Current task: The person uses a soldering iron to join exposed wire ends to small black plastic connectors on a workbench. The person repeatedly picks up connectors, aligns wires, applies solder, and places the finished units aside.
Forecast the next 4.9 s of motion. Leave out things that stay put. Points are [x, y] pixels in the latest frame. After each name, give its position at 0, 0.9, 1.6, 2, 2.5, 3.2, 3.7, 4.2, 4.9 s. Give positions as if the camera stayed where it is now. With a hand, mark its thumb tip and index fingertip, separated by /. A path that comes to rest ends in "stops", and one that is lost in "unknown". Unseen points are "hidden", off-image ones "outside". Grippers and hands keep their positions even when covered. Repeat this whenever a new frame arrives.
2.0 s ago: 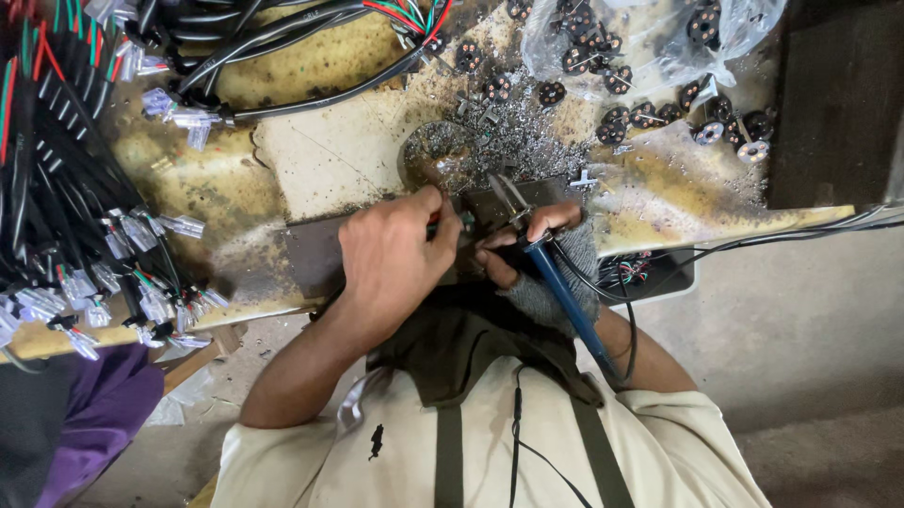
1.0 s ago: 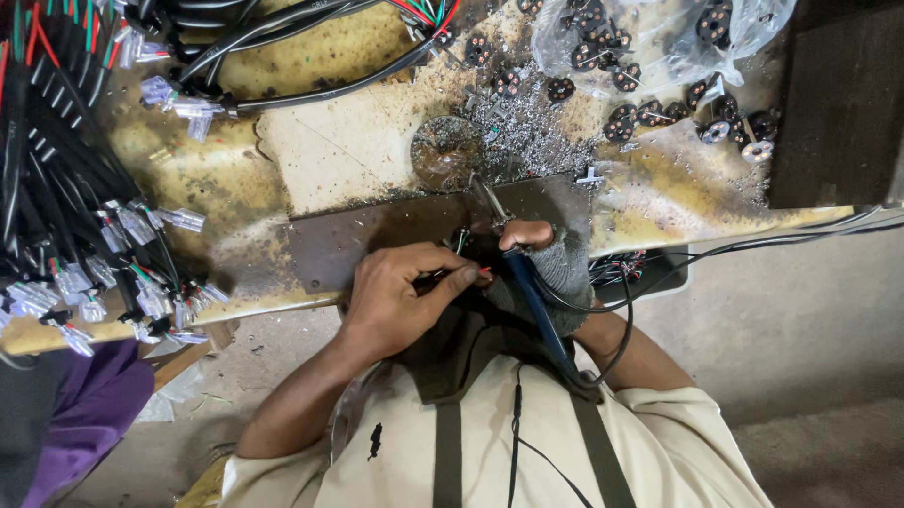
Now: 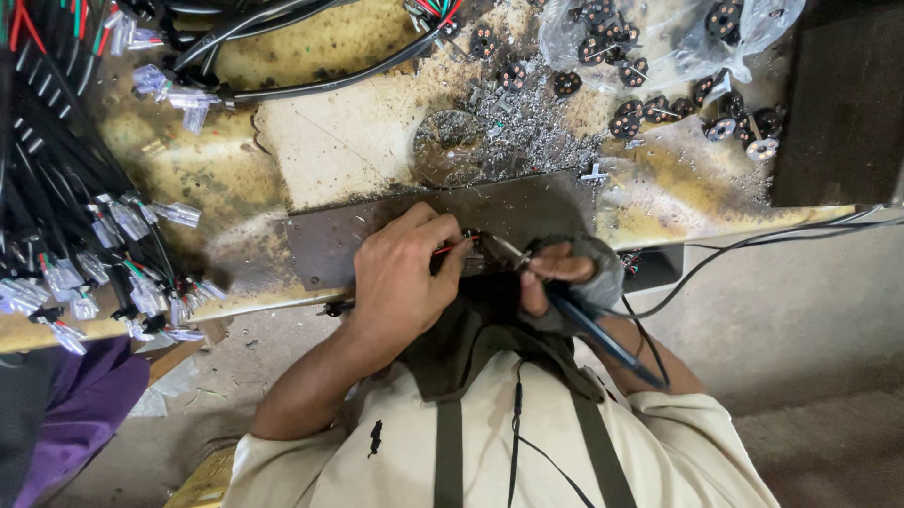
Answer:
blue soldering iron: [572, 309] [582, 308] [576, 315] [584, 308] [626, 173] [571, 248] [572, 275] [612, 182] [561, 253]
black cable with colored wires: [435, 258] [444, 257] [444, 259] [445, 257] [445, 258] [446, 257] [448, 257] [455, 254] [456, 253]
right hand: [526, 272]/[542, 260] [540, 269]/[550, 264] [540, 278]/[551, 270] [542, 268]/[551, 266] [612, 139]/[608, 132] [545, 218]/[543, 199] [566, 230]/[540, 203] [560, 195]/[599, 137] [497, 243]/[541, 201]

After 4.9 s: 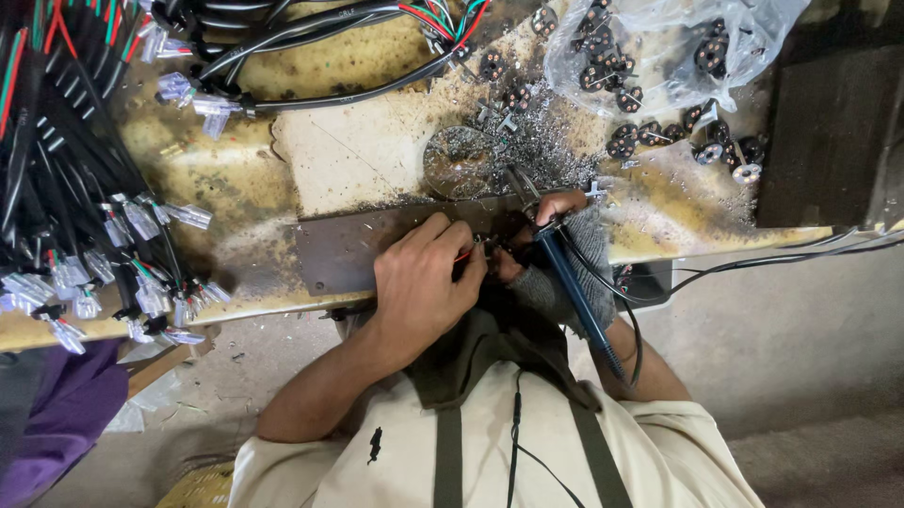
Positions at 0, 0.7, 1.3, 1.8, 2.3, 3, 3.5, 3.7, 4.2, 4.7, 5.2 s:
blue soldering iron: [561, 268] [550, 268] [548, 267] [555, 288] [570, 278] [568, 280] [557, 279] [560, 278] [563, 273] [535, 287] [591, 314]
black cable with colored wires: [459, 265] [337, 157] hidden hidden hidden hidden hidden hidden hidden hidden hidden
black cable with colored wires: hidden hidden [113, 139] [114, 278] [438, 282] [440, 267] [427, 275] [432, 276] [435, 274] [422, 226] [443, 271]
left hand: [477, 250]/[462, 253] [389, 168]/[378, 137] [120, 176]/[98, 166] [209, 248]/[186, 245] [482, 266]/[478, 257] [472, 246]/[461, 255] [471, 255]/[463, 247] [471, 262]/[463, 254] [473, 255]/[465, 246] [451, 202]/[438, 205] [473, 255]/[467, 250]
right hand: [498, 257]/[543, 218] [493, 237]/[541, 219] [495, 226]/[537, 219] [501, 260]/[522, 247] [504, 246]/[536, 231] [490, 271]/[523, 249] [490, 247]/[518, 240] [492, 252]/[540, 231] [491, 255]/[508, 243] [525, 234]/[512, 248] [546, 272]/[566, 258]

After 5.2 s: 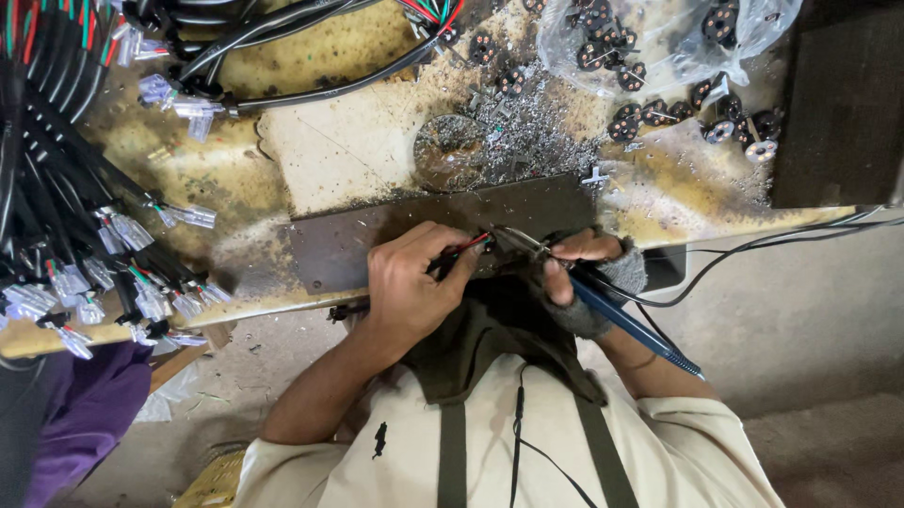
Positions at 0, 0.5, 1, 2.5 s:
blue soldering iron: [596, 302] [570, 324] [599, 310] [548, 297]
black cable with colored wires: [441, 264] [447, 264] [448, 259] [456, 252]
right hand: [549, 260]/[569, 246] [530, 279]/[547, 277] [546, 271]/[564, 263] [520, 291]/[512, 275]

